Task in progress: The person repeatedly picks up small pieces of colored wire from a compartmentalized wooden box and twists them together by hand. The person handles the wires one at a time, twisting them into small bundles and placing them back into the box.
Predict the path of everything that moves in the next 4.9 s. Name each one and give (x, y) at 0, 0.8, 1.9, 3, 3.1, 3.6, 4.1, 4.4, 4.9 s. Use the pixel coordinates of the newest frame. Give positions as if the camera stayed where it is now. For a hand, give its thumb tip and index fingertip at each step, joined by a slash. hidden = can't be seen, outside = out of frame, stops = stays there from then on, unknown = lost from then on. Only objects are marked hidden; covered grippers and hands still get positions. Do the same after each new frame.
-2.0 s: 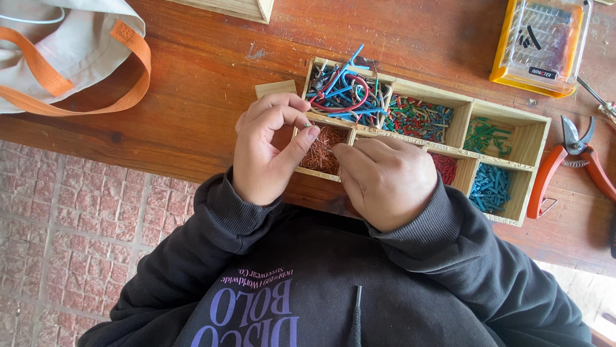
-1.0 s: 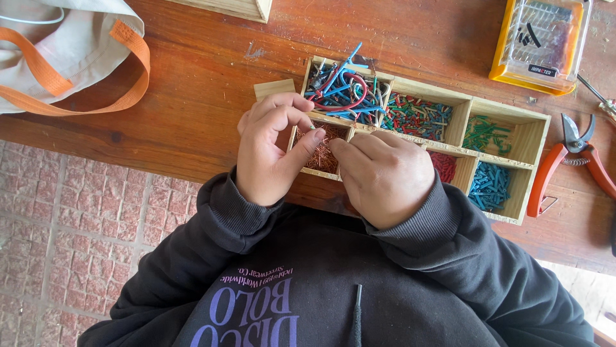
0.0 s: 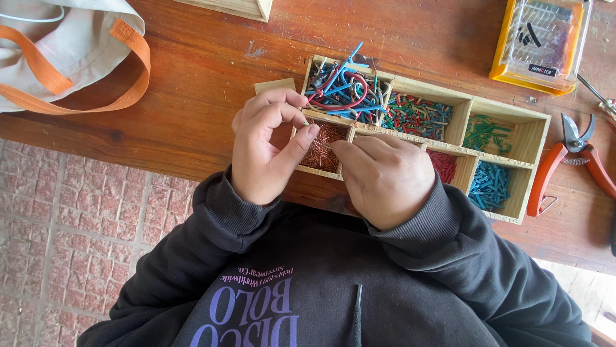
metal tweezers: (337, 145) (336, 145) (357, 161) (541, 154) (528, 132) (451, 111) (437, 125) (428, 134) (412, 150)
short green wire piece: (309, 125) (309, 135) (349, 160) hidden hidden hidden hidden hidden hidden
left hand: (318, 125)/(303, 132) (299, 121)/(313, 133) (349, 152)/(335, 157) (334, 99)/(329, 110) (318, 59)/(313, 77) (328, 49)/(332, 70) (339, 58)/(343, 74) (341, 63)/(345, 78) (363, 138)/(371, 117)
right hand: (345, 156)/(339, 153) (344, 153)/(339, 142) (372, 169)/(362, 162) (542, 158)/(538, 147) (536, 137)/(531, 129) (462, 111)/(456, 108) (453, 103)/(446, 114) (458, 106)/(452, 113) (432, 146)/(422, 143)

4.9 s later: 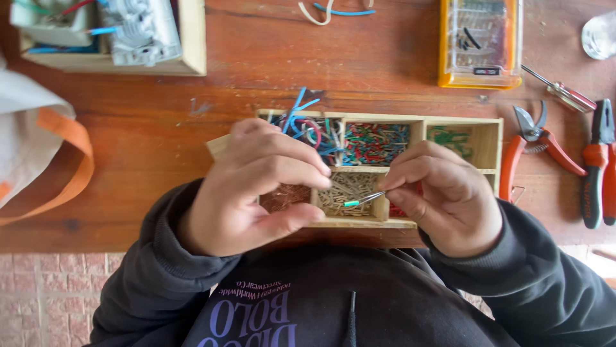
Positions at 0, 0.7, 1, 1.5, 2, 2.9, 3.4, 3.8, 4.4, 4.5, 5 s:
metal tweezers: (373, 196) (325, 227) (335, 218) (307, 208) (300, 209) (298, 203) (296, 203) (294, 205) hidden hidden hidden
short green wire piece: (351, 203) (299, 228) (283, 213) (286, 206) (288, 205) (274, 204) (281, 203) (283, 205) (286, 204) stops
left hand: (319, 213)/(323, 186) (292, 213)/(291, 224) (284, 215)/(286, 213) (280, 205)/(280, 202) (287, 201)/(282, 206) (266, 194)/(264, 203) (275, 197)/(274, 201) (280, 198)/(279, 204) stops
right hand: (392, 189)/(382, 186) (352, 222)/(338, 217) (351, 214)/(341, 209) (321, 210)/(312, 199) (306, 208)/(305, 201) (306, 201)/(311, 200) (298, 202)/(301, 196) (298, 204)/(301, 200) (295, 205)/(298, 199) (295, 205)/(298, 201) (298, 199)/(304, 203)

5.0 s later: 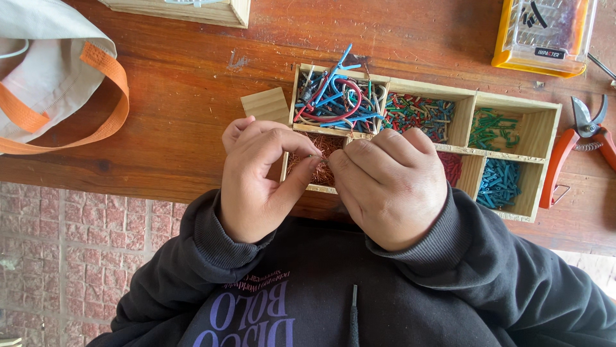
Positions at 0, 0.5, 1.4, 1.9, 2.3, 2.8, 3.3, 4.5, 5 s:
metal tweezers: hidden hidden (350, 170) (427, 171) (546, 138) (454, 117) hidden (371, 180) (355, 181)
short green wire piece: (322, 159) (306, 154) (321, 167) (405, 165) hidden hidden hidden hidden hidden
left hand: (317, 153)/(313, 161) (295, 146)/(297, 149) (311, 162)/(315, 162) (376, 184)/(379, 155) (306, 127)/(313, 111) (288, 69)/(299, 78) (304, 73)/(315, 85) (349, 172)/(343, 175) (337, 175)/(336, 180)
right hand: (333, 157)/(338, 162) (330, 159)/(333, 159) (366, 168)/(358, 154) (442, 167)/(436, 158) (553, 136)/(550, 126) (479, 115)/(466, 114) (444, 101)/(444, 101) (390, 173)/(383, 172) (385, 191)/(363, 173)

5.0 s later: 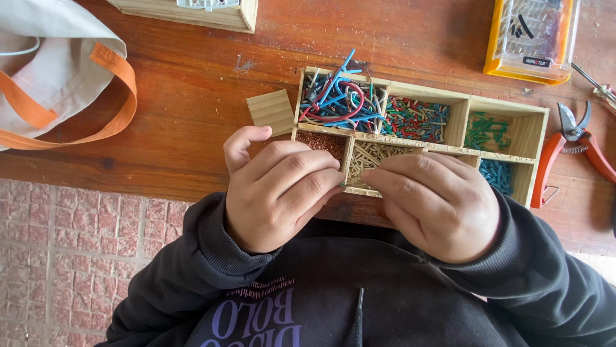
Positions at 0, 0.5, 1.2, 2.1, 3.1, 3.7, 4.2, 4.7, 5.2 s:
metal tweezers: (358, 180) (352, 180) (348, 174) (349, 159) (335, 156) (330, 160) hidden hidden hidden
tiny green wire piece: (344, 182) (345, 180) hidden (341, 158) (325, 154) (323, 159) (309, 152) (320, 155) (324, 156)
left hand: (342, 173)/(340, 178) (345, 169)/(340, 174) (341, 158)/(336, 172) (335, 151)/(338, 155) (323, 152)/(326, 144) (321, 153)/(318, 155) (301, 148)/(297, 155) (315, 150)/(308, 157) (314, 148)/(317, 158)
right hand: (386, 190)/(365, 172) (382, 185)/(359, 174) (382, 182)/(355, 170) (369, 164)/(355, 157) (347, 161)/(342, 155) (340, 162)/(335, 160) (347, 165)/(336, 164) (334, 160)/(331, 156) (343, 160)/(342, 172)

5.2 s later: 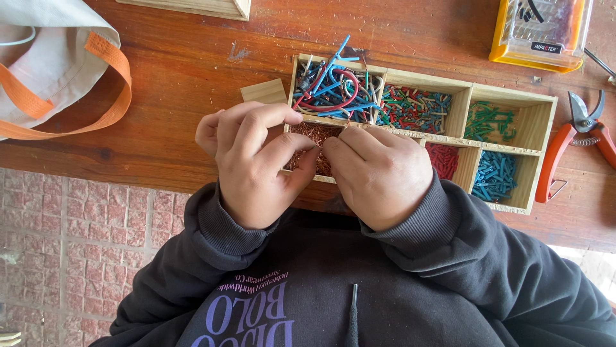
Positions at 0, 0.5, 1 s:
left hand: (308, 137)/(311, 147) (309, 140)/(310, 149) (322, 145)/(319, 147)

